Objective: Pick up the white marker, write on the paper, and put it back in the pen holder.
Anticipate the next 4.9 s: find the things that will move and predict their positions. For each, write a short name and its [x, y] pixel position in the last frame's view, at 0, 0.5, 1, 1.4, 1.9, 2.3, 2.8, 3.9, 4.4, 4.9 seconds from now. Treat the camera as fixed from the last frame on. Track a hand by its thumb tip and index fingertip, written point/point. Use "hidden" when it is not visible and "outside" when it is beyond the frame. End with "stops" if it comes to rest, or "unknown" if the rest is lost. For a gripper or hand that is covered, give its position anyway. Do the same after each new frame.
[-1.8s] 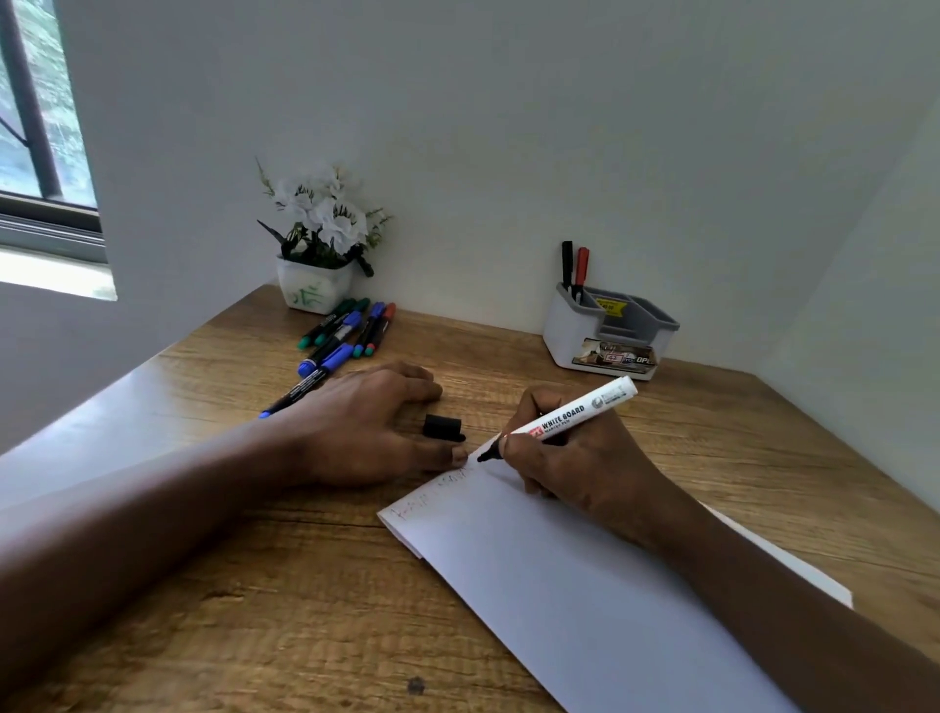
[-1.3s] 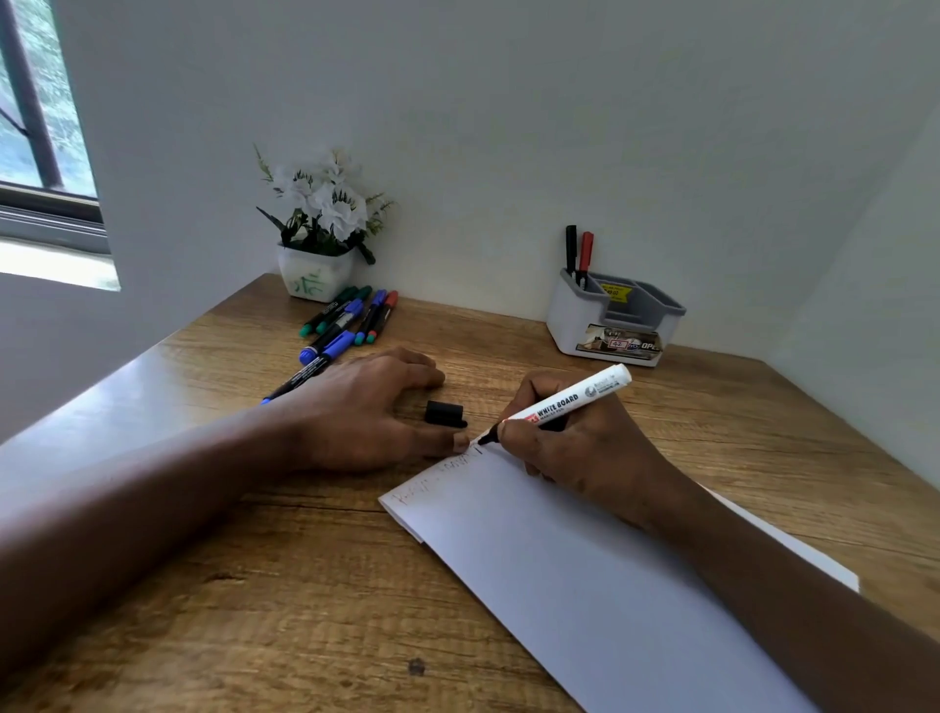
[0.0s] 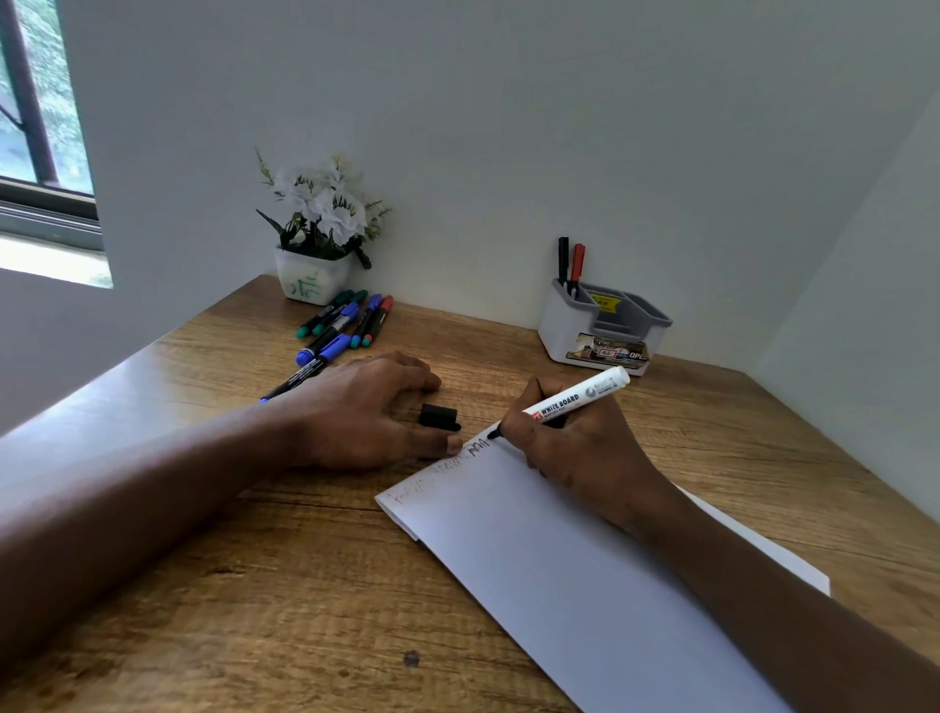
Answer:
white whiteboard marker: [561, 403] [572, 401] [570, 397] [571, 397] [592, 389] [571, 391] [557, 398] [580, 352] [647, 277] [593, 258]
black marker cap: [439, 418] [439, 418] [439, 418] [439, 418] [438, 417] [438, 388] [473, 394] [542, 296] [690, 226] [610, 215]
left hand: [462, 436]/[450, 373] [462, 436]/[450, 373] [463, 434]/[451, 373] [461, 436]/[452, 374] [463, 433]/[453, 376] [446, 393]/[452, 379] [459, 401]/[482, 385] [470, 407]/[458, 352] [464, 417]/[451, 364] [463, 413]/[452, 359]
right hand: [500, 420]/[517, 431] [505, 416]/[524, 431] [508, 414]/[524, 430] [509, 412]/[522, 428] [529, 395]/[533, 410] [543, 371]/[509, 374] [523, 391]/[513, 392] [612, 325]/[552, 313] [649, 264]/[705, 209] [593, 247]/[609, 194]

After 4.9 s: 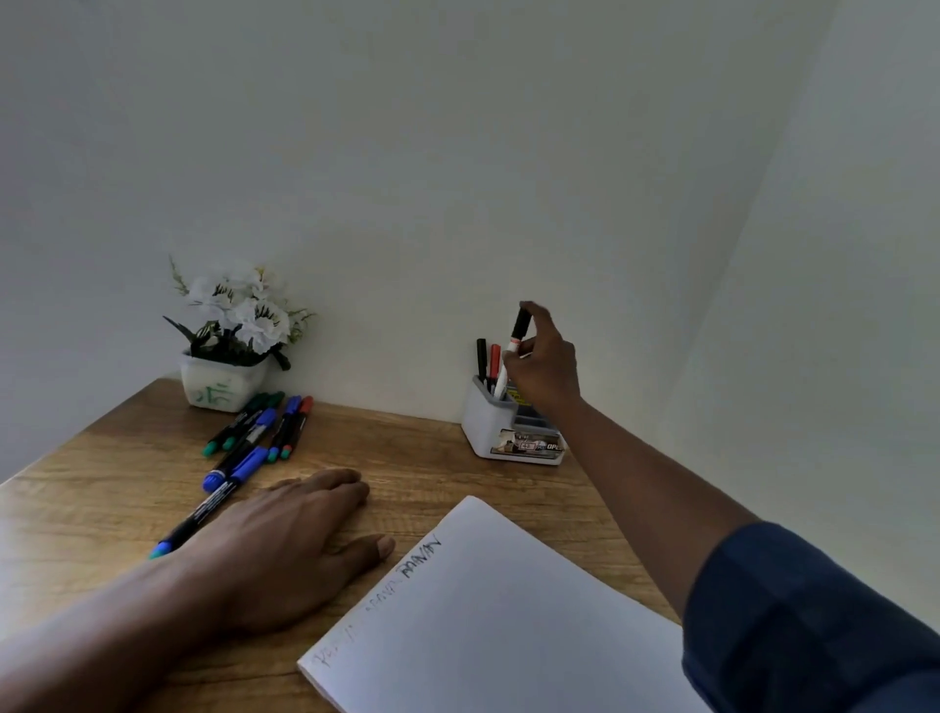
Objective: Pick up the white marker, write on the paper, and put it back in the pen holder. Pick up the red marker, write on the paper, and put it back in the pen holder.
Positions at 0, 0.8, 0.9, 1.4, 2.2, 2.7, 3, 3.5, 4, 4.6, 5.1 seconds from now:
white whiteboard marker: [510, 360] [495, 383] stops
black marker cap: [521, 323] [495, 364] stops
red marker with black barrel: [297, 428] [297, 428] [297, 428] [294, 432] [448, 424] [448, 526] [451, 521] [489, 487] [511, 492] [523, 503] [505, 511]
red marker cap: [305, 406] [305, 406] [305, 406] [337, 407] [405, 409] [402, 512] [400, 506] [388, 499] [393, 524] [380, 527] [380, 527]
left hand: [397, 534]/[382, 469] [394, 538]/[381, 475] [394, 537]/[379, 477] [391, 538]/[372, 481] [391, 537]/[384, 458] [411, 515]/[429, 492] [404, 507]/[419, 484] [377, 507]/[385, 475] [400, 521]/[372, 480] [403, 550]/[371, 477] [400, 552]/[373, 478]
right hand: [509, 350]/[519, 305] [391, 369]/[386, 372] [350, 375]/[353, 386] [282, 421]/[302, 408] [429, 432]/[409, 411] [428, 522]/[401, 502] [433, 516]/[401, 482] [480, 491]/[461, 435] [493, 460]/[475, 447] [456, 481]/[455, 504] [441, 539]/[437, 537]

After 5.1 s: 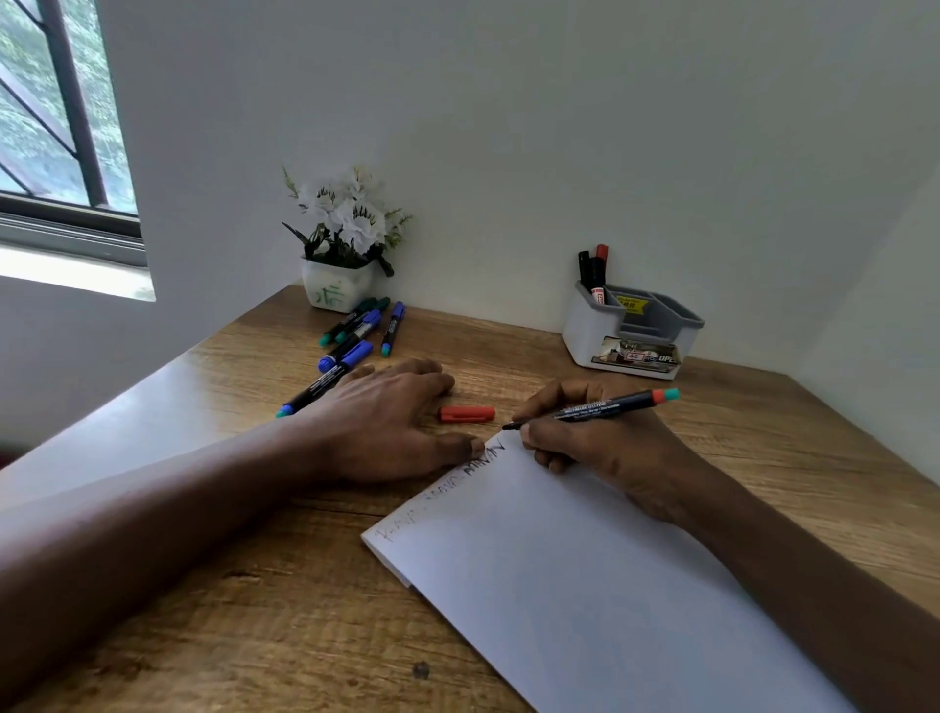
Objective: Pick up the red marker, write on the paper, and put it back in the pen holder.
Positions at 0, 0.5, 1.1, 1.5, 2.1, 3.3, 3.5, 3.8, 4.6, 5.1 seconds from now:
red marker with black barrel: [595, 409] [578, 391] [582, 389] [585, 386] [589, 383] [600, 379] [595, 381] [595, 382] [610, 395] [612, 392]
red marker cap: [467, 415] [467, 415] [467, 415] [467, 415] [467, 415] [467, 415] [467, 415] [467, 415] [474, 394] [485, 386]
left hand: [483, 437]/[463, 372] [483, 439]/[463, 374] [484, 439]/[466, 374] [485, 440]/[466, 374] [483, 439]/[467, 377] [484, 438]/[467, 376] [484, 438]/[467, 376] [484, 437]/[467, 374] [464, 385]/[474, 384] [473, 381]/[484, 385]
right hand: [526, 430]/[521, 428] [519, 423]/[524, 433] [521, 422]/[528, 432] [524, 416]/[533, 427] [528, 412]/[539, 423] [535, 405]/[543, 418] [530, 406]/[540, 421] [533, 407]/[543, 422] [556, 382]/[538, 387] [557, 380]/[544, 384]

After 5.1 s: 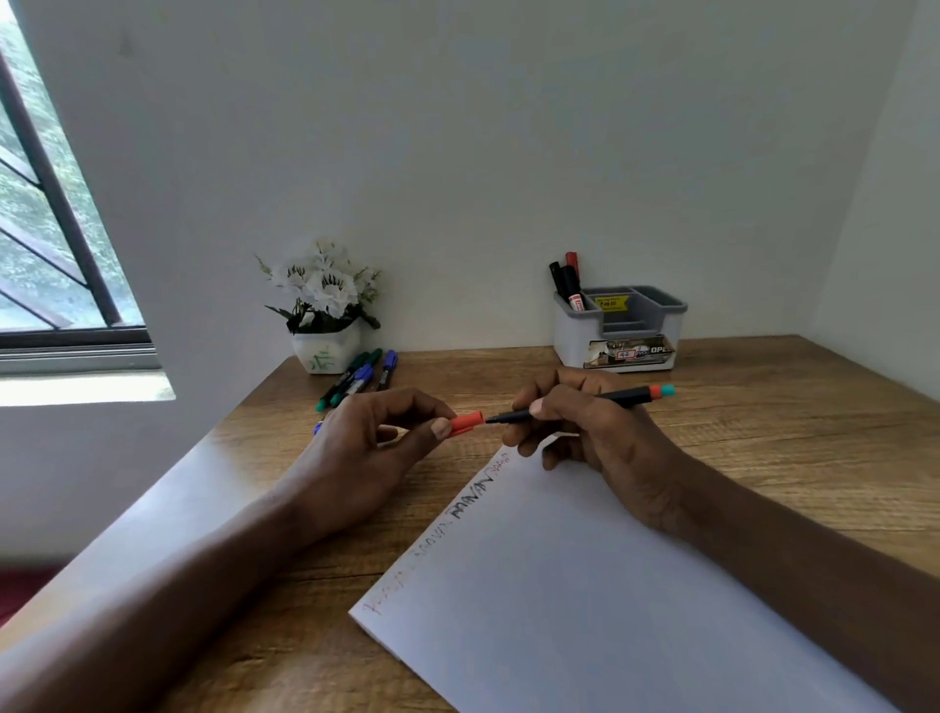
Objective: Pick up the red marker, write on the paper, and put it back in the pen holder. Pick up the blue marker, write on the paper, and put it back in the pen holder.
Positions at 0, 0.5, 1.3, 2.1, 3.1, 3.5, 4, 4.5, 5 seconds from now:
red marker with black barrel: [585, 404] [563, 411] [595, 382] [632, 288] [574, 293] stops
red marker cap: [463, 423] [481, 437] [510, 408] [625, 249] [571, 270] [568, 277] stops
blue marker with black barrel: [386, 372] [386, 372] [386, 372] [386, 372] [386, 372] [386, 372] [386, 372] [412, 343] [512, 379]
blue marker cap: [391, 359] [391, 359] [391, 359] [391, 359] [391, 359] [391, 359] [391, 359] [390, 316] [473, 370]
left hand: [449, 421]/[461, 422] [465, 436]/[474, 437] [458, 435]/[461, 422] [466, 489]/[471, 421] [467, 486]/[472, 421] [467, 486]/[470, 420] [465, 487]/[465, 422] [464, 484]/[463, 419] [451, 439]/[427, 342]
right hand: [528, 403]/[518, 410] [499, 417]/[511, 429] [537, 361]/[520, 394] [631, 298]/[608, 269] [573, 286]/[570, 251] [538, 272]/[523, 241] [385, 347]/[396, 350] [397, 344]/[406, 338] [495, 383]/[484, 386]

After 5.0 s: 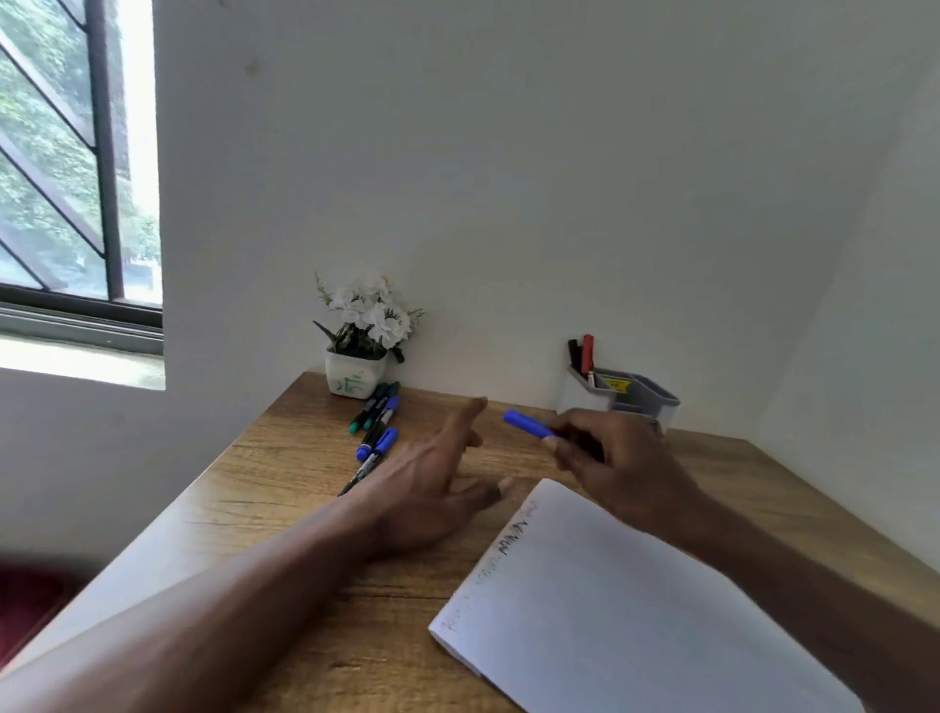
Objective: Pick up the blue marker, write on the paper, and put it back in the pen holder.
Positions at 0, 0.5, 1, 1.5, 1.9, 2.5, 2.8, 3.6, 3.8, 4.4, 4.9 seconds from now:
blue marker with black barrel: [566, 438] [565, 478] [575, 459] [613, 476] [633, 469] [602, 454] [593, 455] [597, 450] stops
blue marker cap: [526, 423] [522, 465] [515, 447] [488, 487] [479, 489] stops
left hand: [516, 482]/[494, 392] [523, 466]/[533, 444] [506, 451]/[515, 433] [486, 485]/[480, 465] [528, 497]/[474, 444] [518, 520]/[472, 455] [522, 520]/[473, 462] [520, 516]/[477, 458] stops
right hand: [550, 439]/[541, 440] [555, 478]/[532, 454] [575, 453]/[544, 439] [603, 456]/[573, 442] [589, 427]/[572, 466] [553, 482]/[558, 492] [548, 483]/[554, 495] [550, 477]/[559, 491] stops

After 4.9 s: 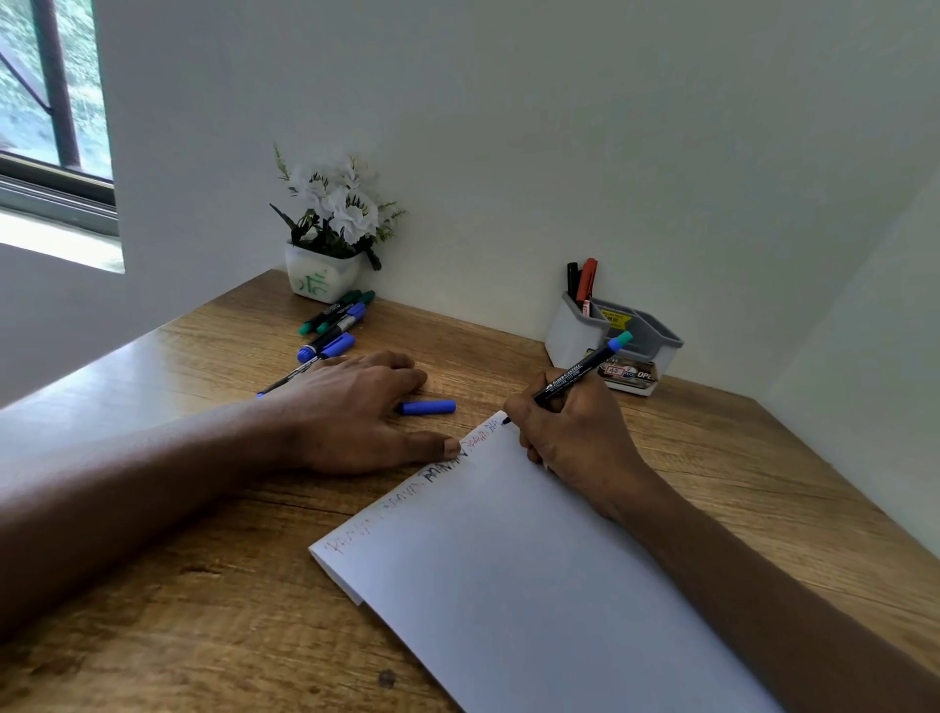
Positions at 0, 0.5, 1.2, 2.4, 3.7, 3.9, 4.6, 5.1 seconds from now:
blue marker with black barrel: [573, 375] [577, 376] [575, 379] [581, 405] [586, 340] [639, 328] [650, 312] hidden
blue marker cap: [427, 407] [427, 407] [427, 407] [460, 392] [624, 298] [667, 277] [656, 288] hidden
left hand: [460, 439]/[437, 373] [461, 441]/[436, 373] [460, 438]/[440, 373] [445, 392]/[454, 392] [456, 437]/[446, 371] stops
right hand: [512, 402]/[519, 416] [518, 399]/[519, 414] [516, 398]/[518, 413] [537, 396]/[517, 394] [601, 324]/[582, 312] [643, 312]/[637, 299] [648, 311]/[670, 280] [563, 271]/[558, 257]

